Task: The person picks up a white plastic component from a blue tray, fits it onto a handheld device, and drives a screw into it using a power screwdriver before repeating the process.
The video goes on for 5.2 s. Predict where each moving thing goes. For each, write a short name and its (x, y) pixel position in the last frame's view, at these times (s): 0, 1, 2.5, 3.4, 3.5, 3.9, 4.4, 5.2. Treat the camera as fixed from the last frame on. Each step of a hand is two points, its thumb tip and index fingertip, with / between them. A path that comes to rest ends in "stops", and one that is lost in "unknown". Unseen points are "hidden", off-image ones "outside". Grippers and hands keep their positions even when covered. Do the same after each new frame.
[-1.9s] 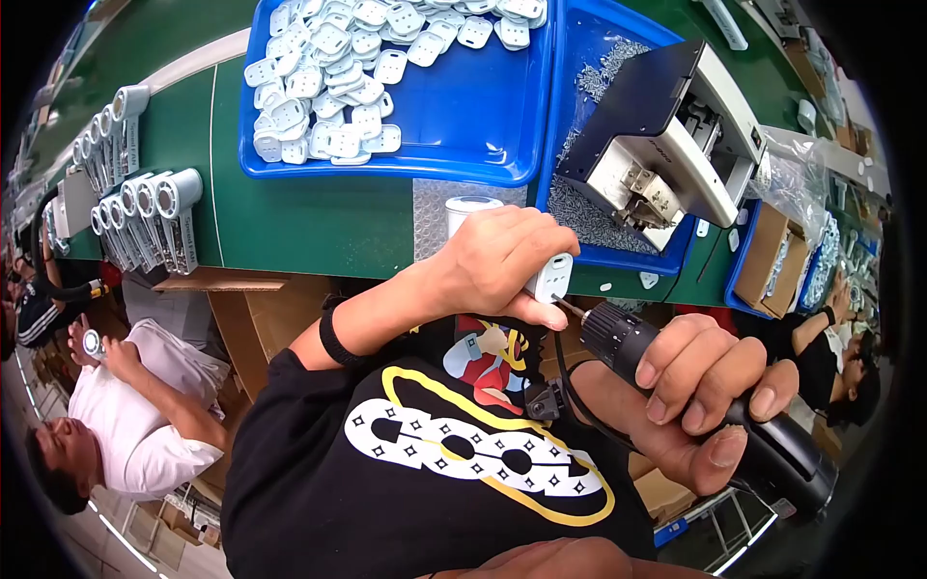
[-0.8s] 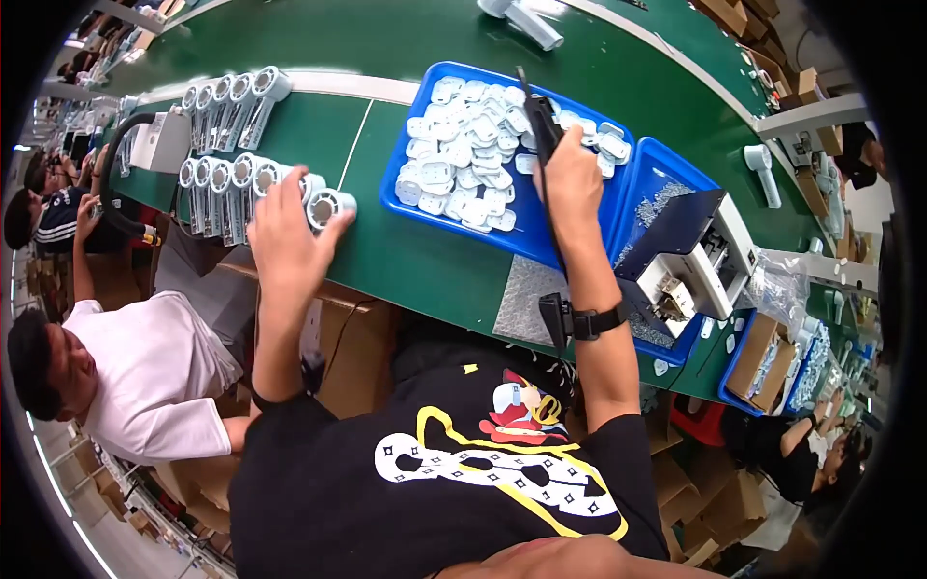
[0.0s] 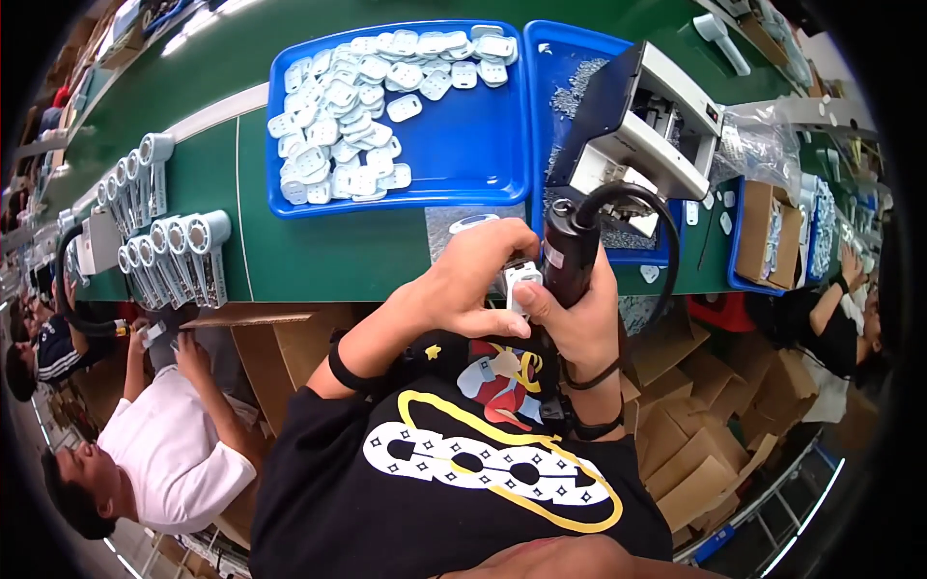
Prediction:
black power screwdriver: (569, 253) (704, 317) (718, 330) (431, 52) (440, 47) (507, 157) (577, 255) (743, 304)
white handheld fan body: (495, 261) (509, 252) (516, 250) (633, 2) stops
white handheld fan body: hidden hidden (237, 245) (237, 245) (237, 245) (243, 274) (483, 265) (512, 254)
white plastic end cap: (523, 292) (550, 275) (566, 267) hidden hidden hidden hidden hidden
white plastic end cap: hidden hidden hidden hidden hidden (460, 200) (517, 295) (545, 273)
left hand: (533, 344)/(529, 252) (563, 334)/(553, 249) (577, 324)/(567, 238) outside (266, 54)/(220, 26) (273, 299)/(225, 292) (526, 341)/(514, 252) (562, 309)/(549, 246)
right hand: (511, 287)/(554, 229) (737, 362)/(770, 297) (748, 347)/(774, 302) (437, 78)/(469, 53) (445, 78)/(475, 54) (443, 192)/(477, 130) (520, 292)/(556, 230) (754, 255)/(777, 241)

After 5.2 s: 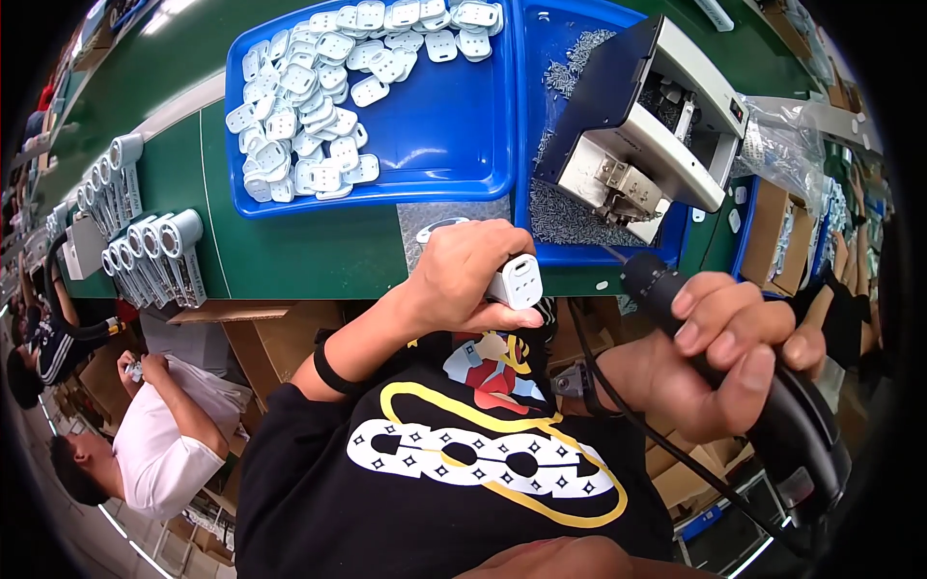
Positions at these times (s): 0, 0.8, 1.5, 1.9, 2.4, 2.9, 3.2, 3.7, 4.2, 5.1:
black power screwdriver: (739, 373) (706, 353) (745, 260) (712, 385) (744, 352) (685, 266) (390, 43) (438, 91) (563, 251) (740, 277)
white handheld fan body: (485, 261) (489, 260) (487, 263) (487, 261) (503, 261) outside outside stops
white handheld fan body: hidden hidden (207, 262) (207, 262) (207, 262) (207, 262) (207, 262) (233, 307) (466, 279) (473, 273)
white plastic end cap: (521, 282) (534, 281) (529, 284) (527, 282) (492, 268) hidden hidden hidden hidden hidden
white plastic end cap: hidden hidden hidden hidden hidden hidden hidden (399, 147) (500, 297) (509, 295)
left hand: (540, 322)/(527, 252) (549, 325)/(532, 251) (547, 328)/(532, 250) (542, 333)/(527, 251) (517, 321)/(496, 241) outside (230, 107)/(170, 71) (266, 313)/(222, 319) (511, 331)/(507, 256) (529, 324)/(526, 262)
right hand: (765, 323)/(794, 300) (753, 385)/(784, 321) (735, 208)/(765, 199) (748, 416)/(788, 359) (671, 334)/(714, 298) (602, 239)/(649, 194) (399, 99)/(434, 48) (376, 143)/(416, 79) (494, 286)/(544, 217) (733, 248)/(766, 238)

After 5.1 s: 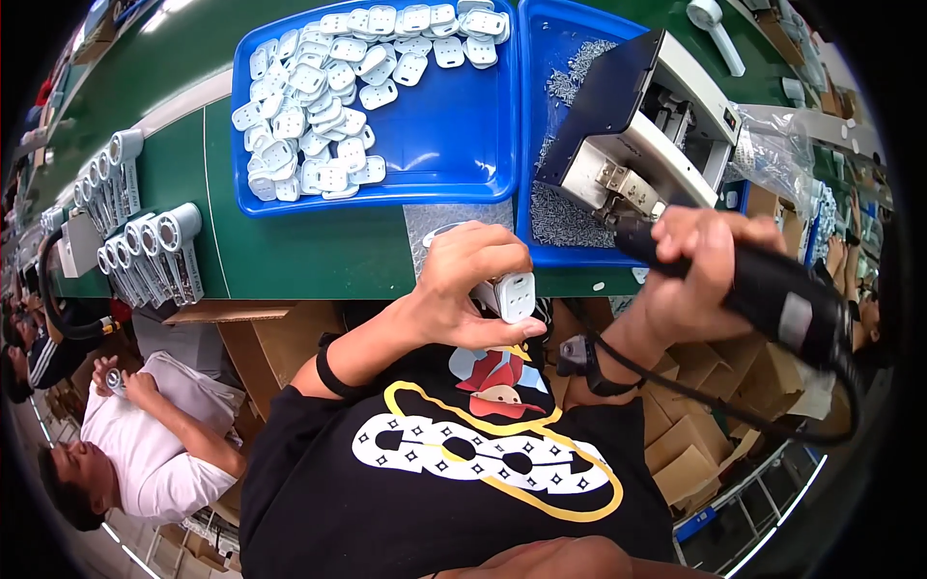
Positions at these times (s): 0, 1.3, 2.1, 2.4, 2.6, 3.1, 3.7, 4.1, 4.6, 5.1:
black power screwdriver: (739, 282) (670, 408) (675, 417) (690, 418) (720, 347) (390, 33) (569, 263) (596, 277) (735, 336) (714, 377)
white handheld fan body: (485, 275) (483, 276) (487, 274) (483, 277) (402, 160) outside stops
white handheld fan body: hidden (212, 264) (212, 264) (212, 264) (212, 264) (244, 285) (318, 329) (486, 287) (489, 286) (494, 286)
white plastic end cap: (517, 297) (523, 298) (531, 297) (536, 301) (502, 194) hidden hidden hidden hidden hidden
white plastic end cap: hidden hidden hidden hidden hidden hidden (461, 324) (507, 289) (522, 292) (529, 294)
left hand: (535, 326)/(535, 265) (537, 337)/(531, 264) (538, 353)/(542, 269) (544, 348)/(545, 270) (511, 240)/(503, 154) (202, 155)/(146, 141) (337, 326)/(339, 272) (518, 327)/(510, 272) (527, 323)/(518, 263) (530, 330)/(523, 268)
right hand: (733, 256)/(763, 246) (699, 456)/(744, 421) (684, 456)/(747, 410) (704, 446)/(757, 400) (702, 312)/(752, 265) (406, 68)/(435, 31) (468, 309)/(497, 239) (530, 282)/(572, 247) (744, 324)/(765, 289) (718, 395)/(763, 337)

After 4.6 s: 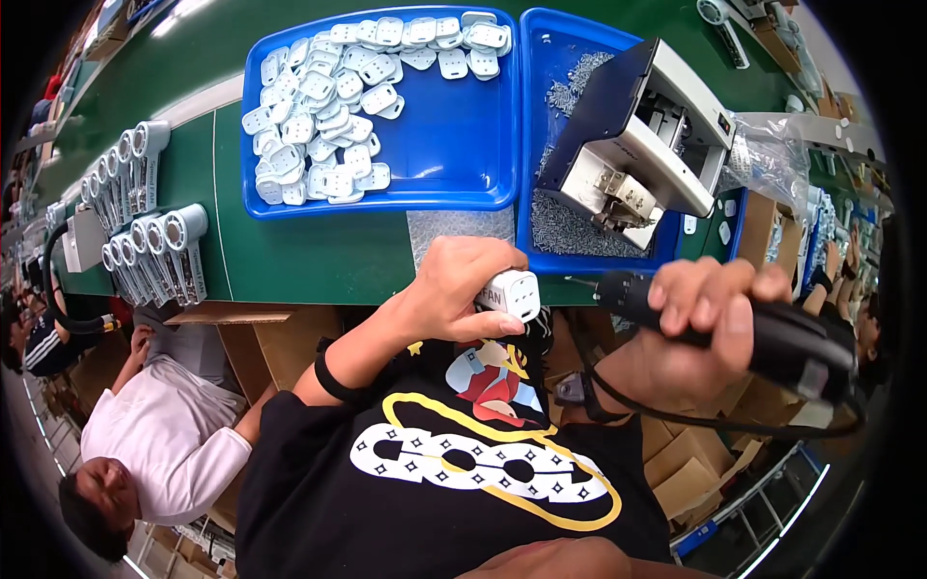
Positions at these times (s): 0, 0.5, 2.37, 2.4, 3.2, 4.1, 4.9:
black power screwdriver: (731, 326) (711, 360) (393, 80) (369, 88) (472, 202) (739, 304) (712, 331)
white handheld fan body: (490, 287) (498, 288) outside outside (658, 3) stops
white handheld fan body: (185, 249) (185, 249) (185, 249) (185, 249) (270, 292) (481, 271) (485, 269)
white plastic end cap: (521, 295) (529, 297) outside outside hidden hidden hidden
white plastic end cap: hidden hidden hidden hidden (414, 265) (518, 286) (523, 286)
left hand: (526, 325)/(518, 267) (530, 332)/(523, 272) outside outside (238, 301)/(225, 237) (524, 312)/(532, 252) (530, 319)/(536, 257)
right hand: (740, 312)/(759, 278) (716, 376)/(759, 320) (429, 125)/(435, 75) (406, 119)/(399, 70) (402, 253)/(424, 158) (710, 254)/(733, 244) (754, 343)/(776, 290)

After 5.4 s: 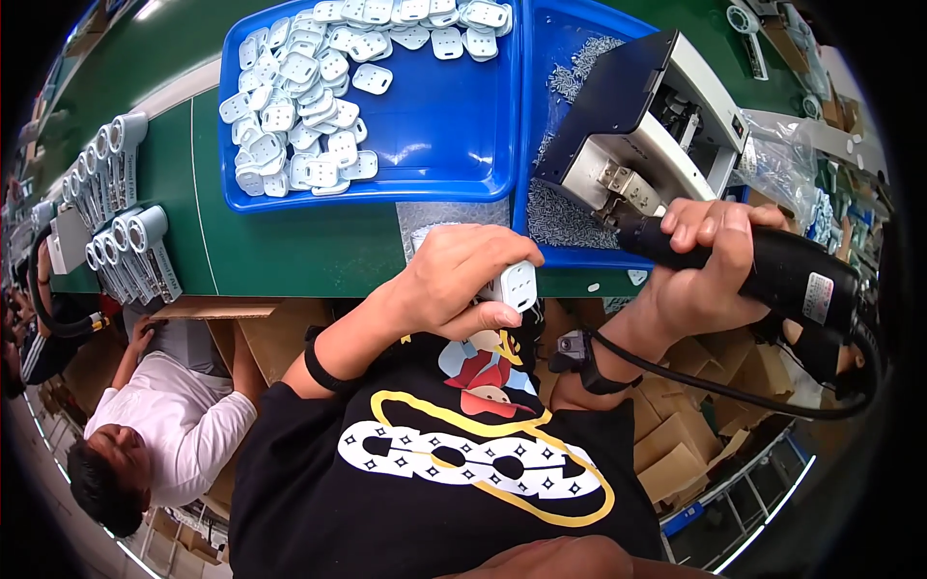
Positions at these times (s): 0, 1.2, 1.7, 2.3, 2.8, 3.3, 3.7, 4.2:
black power screwdriver: (746, 268) (711, 347) (700, 369) (721, 377) (701, 348) (540, 62) (402, 53) (541, 235)
white handheld fan body: (481, 268) (482, 265) (485, 264) (481, 268) (477, 266) outside outside outside
white handheld fan body: (151, 248) (151, 248) (151, 248) (151, 248) (151, 248) (151, 248) (151, 248) (172, 247)
left hand: (524, 332)/(530, 256) (529, 339)/(535, 263) (533, 338)/(538, 259) (534, 335)/(533, 258) (537, 332)/(540, 258) outside (192, 93)/(133, 49) (182, 278)/(157, 281)
right hand: (735, 219)/(753, 208) (764, 365)/(779, 318) (741, 411)/(773, 359) (772, 415)/(797, 370) (734, 390)/(770, 333) (467, 99)/(506, 44) (419, 94)/(420, 41) (472, 235)/(506, 172)

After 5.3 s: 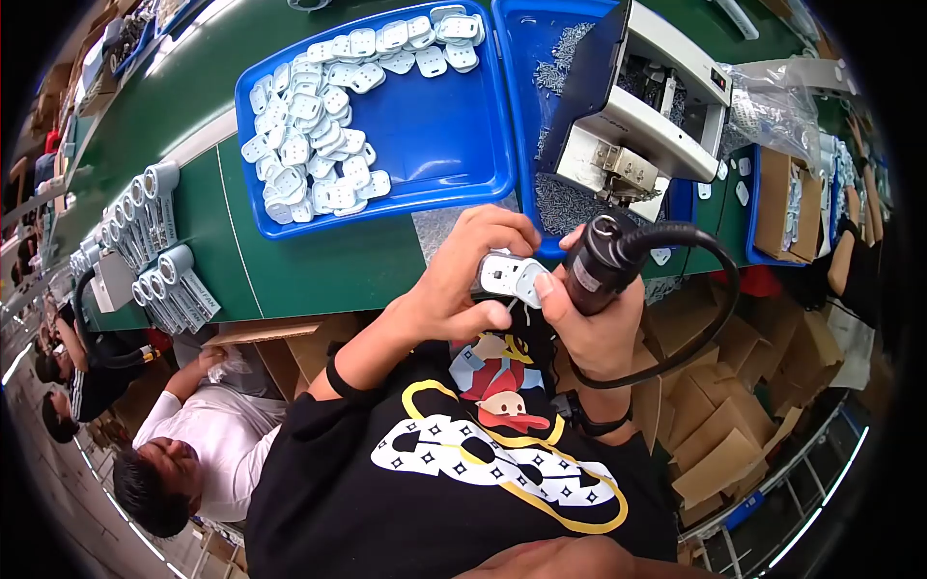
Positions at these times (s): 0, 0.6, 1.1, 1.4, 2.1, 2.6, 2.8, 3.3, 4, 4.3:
black power screwdriver: (598, 263) (753, 305) (706, 355) (693, 321) (719, 295) (693, 285) (704, 276) (422, 76) (387, 35) (410, 88)
white handheld fan body: (492, 269) (501, 270) (491, 260) (491, 255) (492, 256) (489, 257) (483, 257) (236, 42) (260, 6) (260, 6)
left hand: (526, 322)/(527, 241) (536, 272)/(531, 268) (528, 250)/(536, 263) (534, 251)/(542, 266) (541, 250)/(545, 260) (541, 249)/(541, 264) (539, 245)/(537, 263) outside/(300, 14) (237, 299)/(208, 305) (223, 285)/(203, 296)
right hand: (536, 283)/(562, 234) (756, 248)/(780, 220) (759, 426)/(792, 335) (730, 407)/(765, 305) (756, 295)/(777, 237) (759, 318)/(765, 242) (761, 286)/(759, 225) (399, 123)/(433, 90) (388, 72)/(390, 35) (371, 124)/(380, 54)

